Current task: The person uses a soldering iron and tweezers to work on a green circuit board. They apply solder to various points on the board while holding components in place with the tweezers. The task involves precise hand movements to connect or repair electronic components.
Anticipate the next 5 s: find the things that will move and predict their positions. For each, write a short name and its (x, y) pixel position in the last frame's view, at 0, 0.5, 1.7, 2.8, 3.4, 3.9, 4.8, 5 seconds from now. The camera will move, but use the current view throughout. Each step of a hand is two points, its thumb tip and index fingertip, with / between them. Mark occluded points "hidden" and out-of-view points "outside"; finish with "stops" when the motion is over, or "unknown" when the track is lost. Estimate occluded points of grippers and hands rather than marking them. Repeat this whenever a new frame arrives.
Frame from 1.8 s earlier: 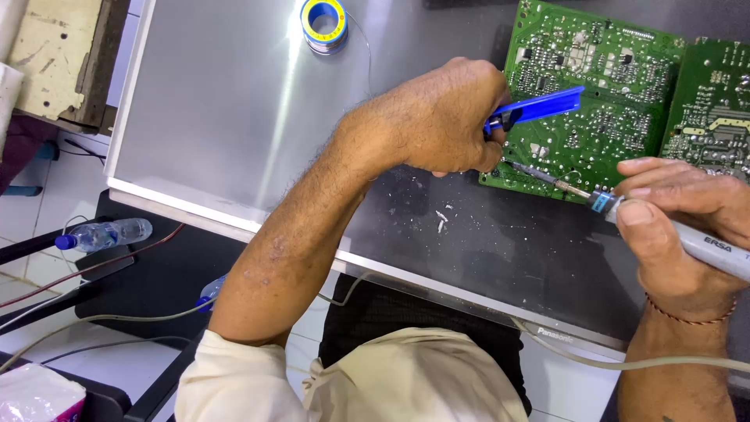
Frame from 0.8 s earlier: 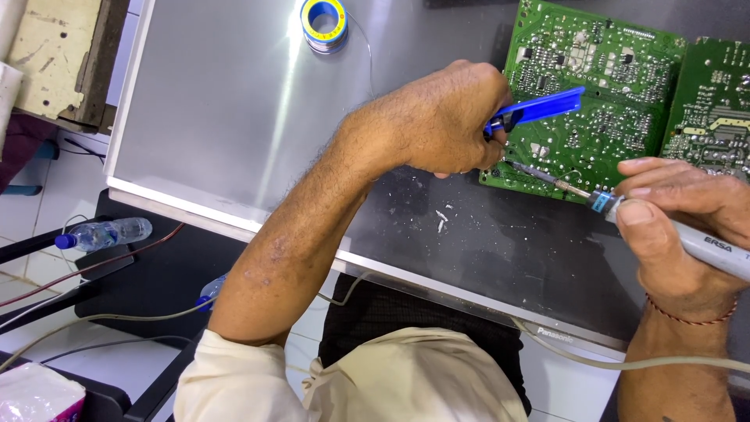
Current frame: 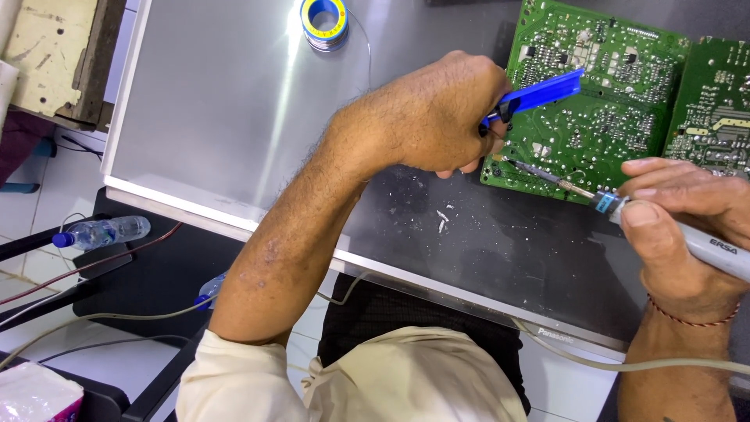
left hand: (479, 133)/(482, 153) (483, 138)/(478, 157) (484, 136)/(481, 153) (486, 133)/(482, 149) (498, 131)/(479, 142) (494, 131)/(481, 142) (479, 139)/(481, 148) (485, 138)/(485, 148)
right hand: (627, 204)/(626, 209) (630, 203)/(638, 208) (631, 201)/(653, 204) (627, 202)/(633, 206) stops

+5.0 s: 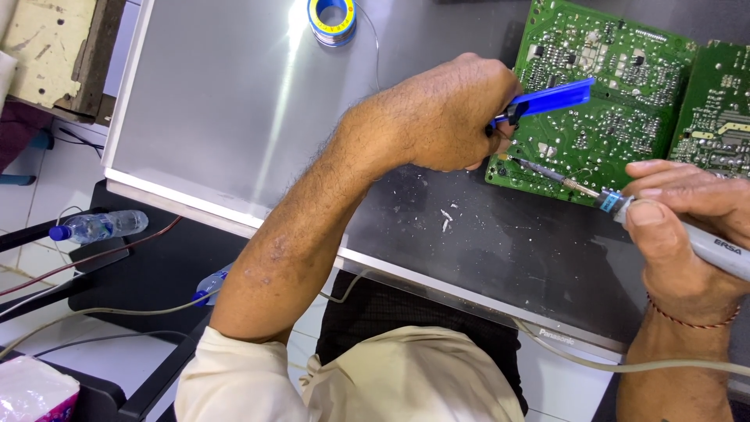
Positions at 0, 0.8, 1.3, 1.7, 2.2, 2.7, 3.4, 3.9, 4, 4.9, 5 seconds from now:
right hand: (638, 201)/(641, 206) (637, 203)/(647, 207) (634, 201)/(631, 207) (637, 203)/(636, 208) (639, 203)/(640, 207) (639, 198)/(649, 203) (637, 202)/(647, 204) (631, 204)/(643, 206) (632, 207)/(655, 203) (642, 205)/(664, 202) (637, 203)/(647, 205)

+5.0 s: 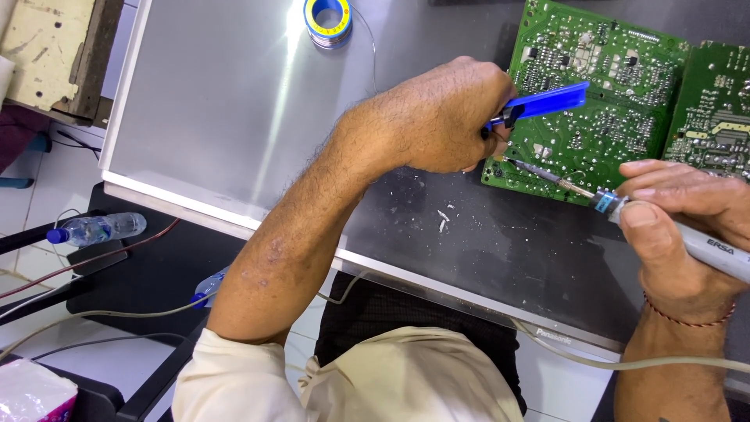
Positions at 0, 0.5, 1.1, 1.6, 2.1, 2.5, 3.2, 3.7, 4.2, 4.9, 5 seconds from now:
grey soldering iron: (641, 218) (643, 218) (643, 217) (647, 217) (672, 215) (711, 203) (707, 204) (713, 207) (677, 193) (658, 214) (650, 211)
blue desoldering pump: (499, 118) (499, 118) (499, 117) (475, 111) (467, 102) (479, 95) (536, 52) (532, 56) (500, 86) stops
left hand: (491, 139)/(483, 149) (489, 139)/(484, 147) (491, 139)/(484, 148) (443, 130)/(466, 158) (464, 134)/(480, 139) (514, 144)/(502, 142) (624, 66)/(567, 76) (581, 90)/(567, 82) (518, 113)/(505, 110) (510, 108)/(502, 109) (508, 112)/(500, 113)
right hand: (631, 203)/(641, 204) (634, 202)/(650, 204) (632, 200)/(639, 202) (638, 198)/(645, 201) (661, 195)/(672, 194) (720, 176)/(732, 187) (715, 182)/(717, 185) (725, 205)/(705, 222) (691, 177)/(698, 175) (673, 210)/(679, 206) (665, 211)/(670, 199)

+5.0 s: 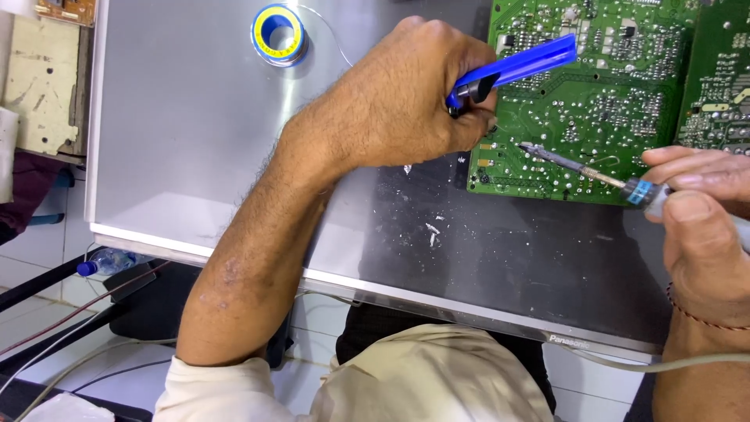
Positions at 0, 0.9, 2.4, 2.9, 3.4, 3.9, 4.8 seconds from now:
grey soldering iron: (664, 202) (721, 258) (724, 304) (717, 298) (708, 298) (707, 282) (733, 253)
blue desoldering pump: (461, 95) (493, 143) (551, 215) (550, 212) stops
blue and yellow spool of solder wire: (280, 35) (280, 35) (343, 90) stops
left hand: (478, 119)/(468, 123) (511, 164)/(506, 167) (553, 231)/(547, 211) (554, 217)/(544, 207) (556, 220)/(545, 206) (557, 218)/(542, 209) (563, 219)/(545, 206)
right hand: (681, 201)/(687, 186) outside (724, 278)/(737, 289) (729, 282)/(730, 281) (700, 276)/(719, 281) (736, 301)/(726, 275) (735, 239)/outside

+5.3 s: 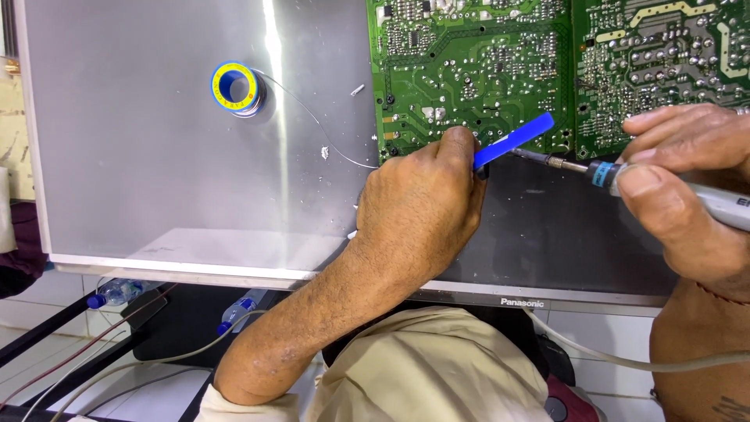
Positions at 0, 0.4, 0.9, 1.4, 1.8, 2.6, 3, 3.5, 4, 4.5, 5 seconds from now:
blue desoldering pump: (463, 168) (464, 167) (463, 168) (463, 170) (462, 167) (468, 169) (468, 169) (467, 168) (460, 169) (379, 128) (372, 66)
left hand: (476, 180)/(457, 164) (475, 178)/(456, 167) (475, 180)/(457, 166) (475, 180)/(457, 168) (477, 181)/(459, 165) (476, 180)/(458, 168) (476, 181)/(461, 164) (476, 181)/(460, 164) (477, 182)/(465, 172) (416, 125)/(415, 129) (444, 89)/(440, 68)
right hand: (630, 171)/(650, 164) (633, 172)/(650, 166) (630, 175)/(646, 169) (627, 173)/(645, 168) (631, 174)/(635, 178) (625, 177)/(632, 175) (627, 178)/(639, 175) (625, 179)/(644, 172) (626, 178)/(639, 172) (634, 168)/(657, 166) (647, 179)/(660, 172)

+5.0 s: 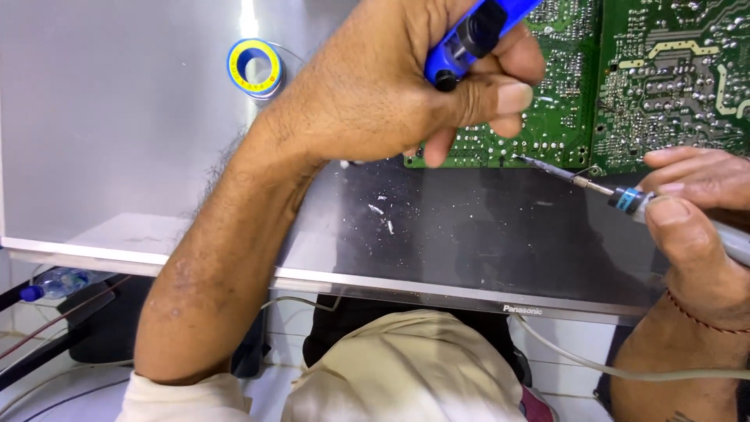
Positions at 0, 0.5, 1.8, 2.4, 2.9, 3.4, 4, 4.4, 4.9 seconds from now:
grey soldering iron: (656, 213) (660, 220) (655, 229) (656, 226) (665, 222) (666, 218) (666, 217) (663, 219) (667, 225)
blue desoldering pump: (448, 64) (413, 51) (460, 103) (487, 88) (480, 90) (478, 103) (479, 108) stops
left hand: (524, 97)/(521, 75) (473, 66)/(496, 49) (474, 102)/(466, 103) (480, 92)/(475, 98) (489, 100)/(476, 102) (483, 114)/(480, 110) (483, 123)/(483, 115) (485, 124)/(480, 118) (484, 127)/(478, 122)
right hand: (660, 202)/(670, 196) (667, 206)/(675, 204) (655, 214)/(664, 211) (654, 214)/(671, 213) (671, 212)/(691, 209) (665, 195)/(695, 200) (660, 192)/(683, 202) (652, 196)/(677, 206) (638, 197)/(663, 212)

